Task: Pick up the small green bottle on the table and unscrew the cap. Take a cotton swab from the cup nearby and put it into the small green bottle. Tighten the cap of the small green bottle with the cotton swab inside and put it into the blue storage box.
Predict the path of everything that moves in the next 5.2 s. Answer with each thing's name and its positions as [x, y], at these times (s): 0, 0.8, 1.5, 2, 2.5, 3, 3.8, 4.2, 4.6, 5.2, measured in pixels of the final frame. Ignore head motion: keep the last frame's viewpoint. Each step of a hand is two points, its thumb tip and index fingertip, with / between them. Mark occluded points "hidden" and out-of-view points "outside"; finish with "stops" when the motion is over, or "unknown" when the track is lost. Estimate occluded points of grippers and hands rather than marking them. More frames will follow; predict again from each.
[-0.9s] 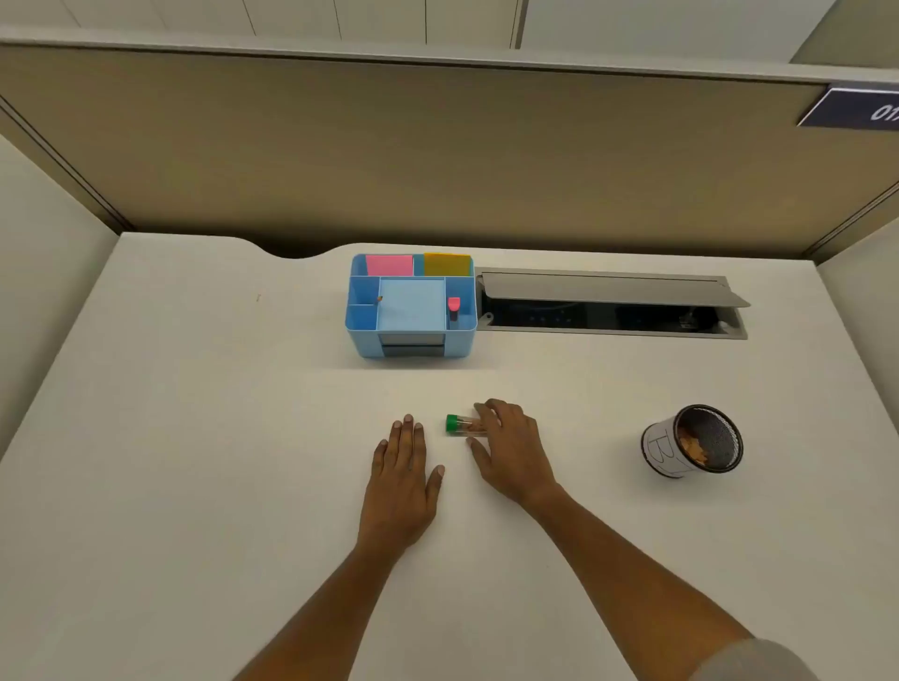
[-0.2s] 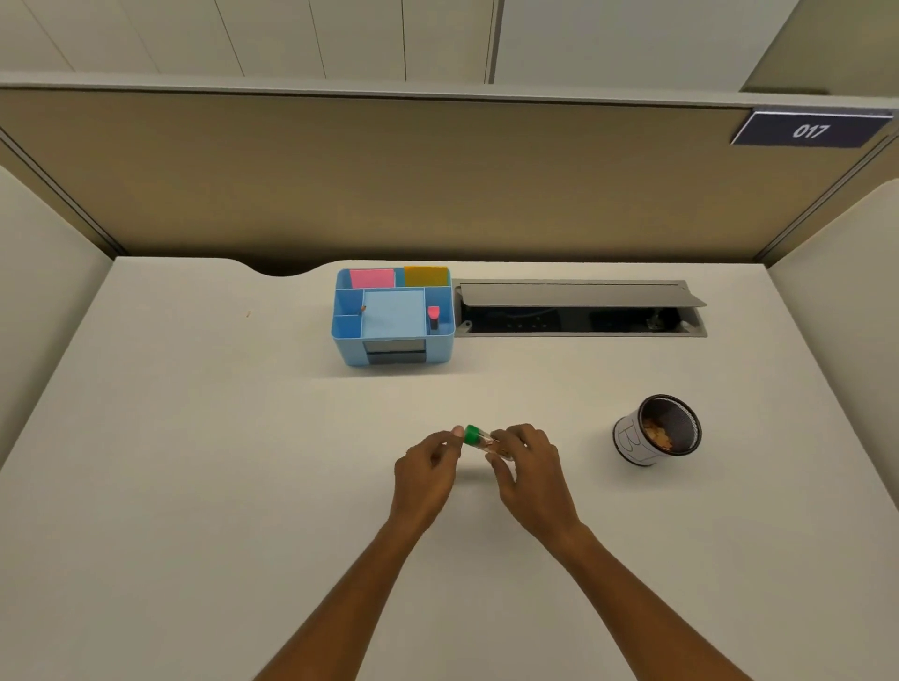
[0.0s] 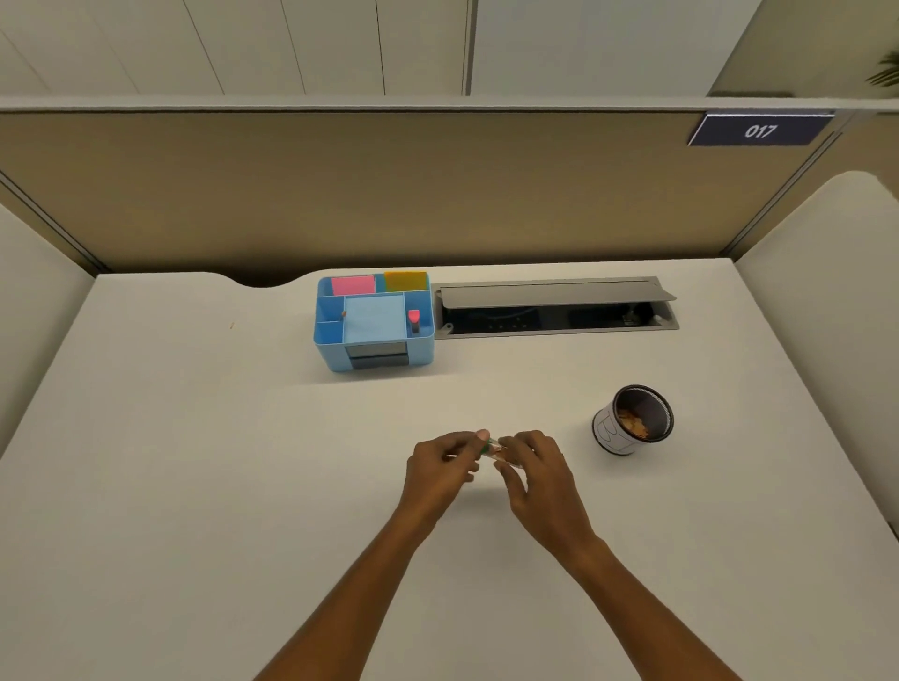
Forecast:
small clear bottle: [501, 451] [557, 462] [614, 474] [681, 428] [674, 421] [674, 420] [581, 453] [513, 470] [473, 469] [443, 474]
green bottle cap: [486, 445] [569, 479] [575, 461] [565, 465] [558, 468] [553, 466] [525, 457] [472, 462] [435, 465] [412, 478]
left hand: [484, 431]/[491, 440] [582, 476]/[583, 478] [567, 449]/[583, 461] [553, 459]/[565, 457] [548, 460]/[562, 463] [544, 457]/[556, 460] [520, 446]/[524, 449] [465, 451]/[469, 446] [423, 458]/[427, 450] [402, 460]/[418, 461]
right hand: [501, 464]/[499, 444] [572, 492]/[561, 481] [593, 490]/[614, 463] [672, 425]/[696, 405] [679, 428]/[685, 400] [678, 427]/[687, 401] [568, 463]/[579, 441] [504, 480]/[509, 456] [465, 479]/[467, 456] [432, 486]/[431, 461]

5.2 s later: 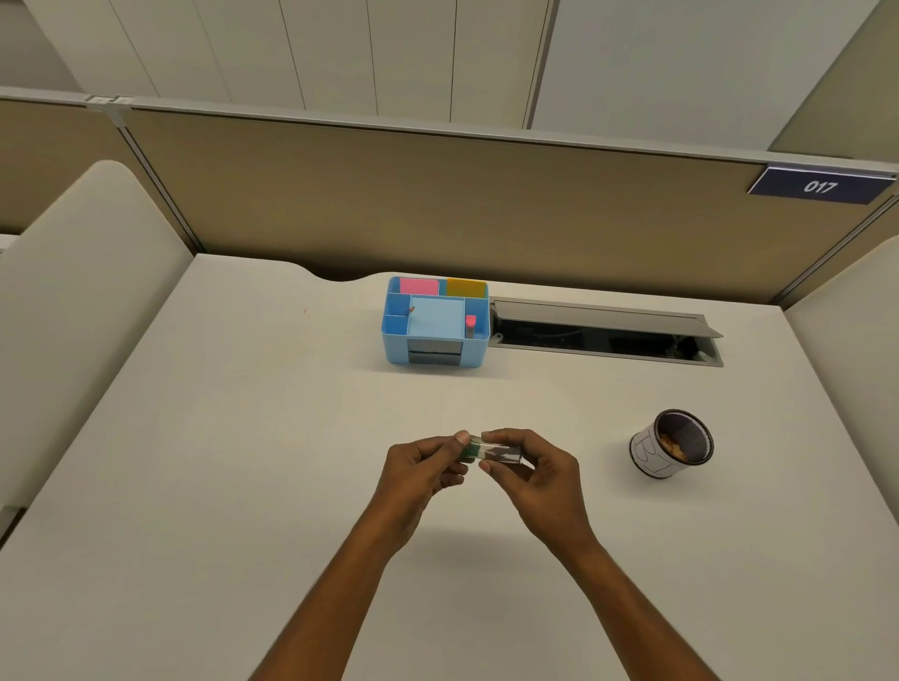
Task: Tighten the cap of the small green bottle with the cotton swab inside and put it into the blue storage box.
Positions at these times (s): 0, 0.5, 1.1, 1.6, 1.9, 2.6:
small clear bottle: [496, 452] [474, 446] [462, 421] [450, 398] [442, 379] [447, 319]
green bottle cap: [469, 451] [450, 442] [439, 419] [431, 398] [417, 374] [427, 317]
left hand: [463, 432]/[474, 439] [445, 429]/[457, 430] [434, 406]/[442, 403] [426, 383]/[431, 383] [421, 372]/[415, 368] [409, 392]/[383, 364]
right hand: [485, 462]/[488, 438] [460, 455]/[465, 426] [449, 430]/[450, 401] [460, 404]/[459, 387] [450, 385]/[449, 368] [452, 322]/[454, 309]

